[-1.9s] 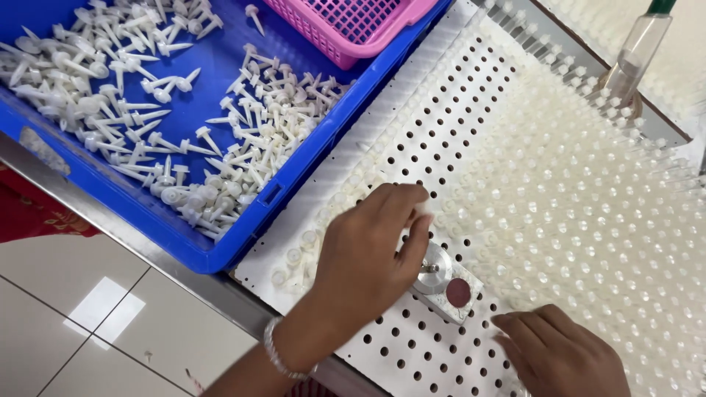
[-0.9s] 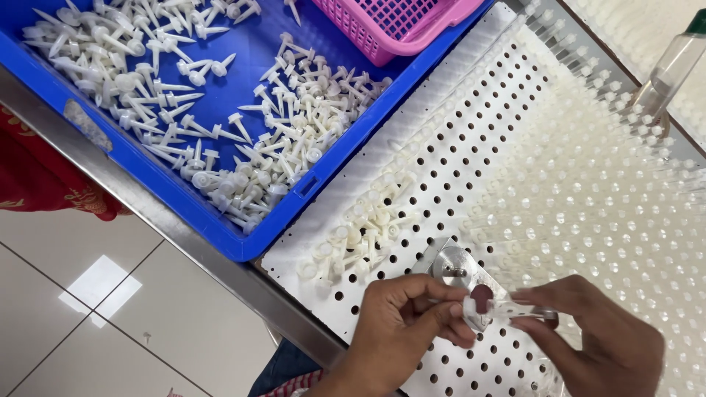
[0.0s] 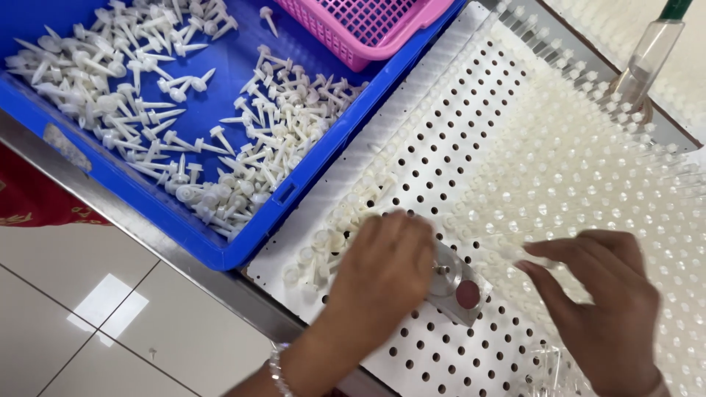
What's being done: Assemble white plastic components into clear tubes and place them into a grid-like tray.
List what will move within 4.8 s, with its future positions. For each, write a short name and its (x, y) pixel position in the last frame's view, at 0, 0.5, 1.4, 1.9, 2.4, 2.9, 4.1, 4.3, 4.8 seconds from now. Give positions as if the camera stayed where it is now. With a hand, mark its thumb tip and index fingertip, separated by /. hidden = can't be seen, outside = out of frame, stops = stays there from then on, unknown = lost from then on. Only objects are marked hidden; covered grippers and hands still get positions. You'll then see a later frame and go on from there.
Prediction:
clear plastic tube: hidden hidden (496, 294) (512, 306) (527, 328) (521, 323) (487, 240) (463, 231) hidden
white plastic applicator plug: hidden hidden (433, 278) (460, 306) (483, 315) (495, 320) (477, 239) (454, 228) hidden
left hand: (426, 264)/(433, 243) (387, 236)/(388, 236) (421, 287)/(438, 261) (445, 309)/(452, 298) (469, 315)/(479, 312) (482, 314)/(490, 314) (413, 227)/(420, 200) (394, 205)/(391, 202) (396, 196)/(395, 196)
right hand: (523, 264)/(534, 246) (577, 328)/(591, 327) (496, 304)/(498, 286) (515, 317)/(515, 291) (544, 333)/(544, 321) (542, 326)/(546, 322) (494, 251)/(502, 231) (470, 248)/(474, 225) (549, 336)/(552, 318)

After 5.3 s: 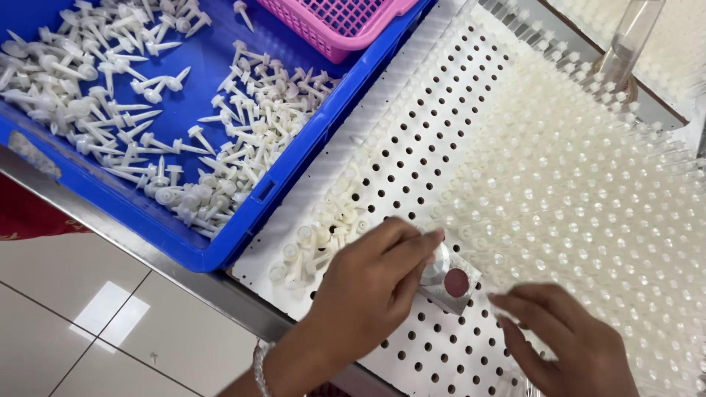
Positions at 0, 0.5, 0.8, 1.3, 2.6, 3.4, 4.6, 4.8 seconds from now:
clear plastic tube: (502, 308) (473, 281) (494, 296) (508, 305) hidden hidden hidden hidden
white plastic applicator plug: (438, 249) (425, 289) (448, 299) (471, 304) hidden hidden hidden hidden
clear plastic tube: hidden hidden hidden hidden hidden (494, 293) (504, 288) (508, 296)
left hand: (424, 264)/(443, 233) (415, 296)/(425, 278) (431, 297)/(440, 288) (459, 305)/(464, 302) (363, 248)/(364, 241) (360, 197)/(364, 185) (444, 291)/(451, 277) (457, 296)/(466, 289)
right hand: (502, 323)/(500, 298) (470, 292)/(468, 269) (492, 304)/(500, 276) (506, 314)/(513, 292) (548, 341)/(541, 320) (508, 318)/(497, 289) (506, 299)/(517, 279) (512, 301)/(515, 279)

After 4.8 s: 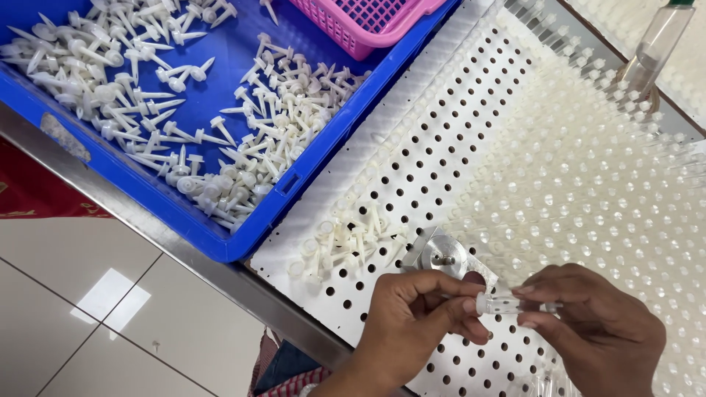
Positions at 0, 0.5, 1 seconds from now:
clear plastic tube: (523, 305) (544, 320) (489, 257)
white plastic applicator plug: (483, 303) (519, 316) (479, 255)
left hand: (471, 303)/(480, 296) (477, 322)/(486, 306) (401, 282)/(415, 246)
right hand: (526, 311)/(530, 289) (541, 319)/(540, 309) (495, 267)/(501, 244)

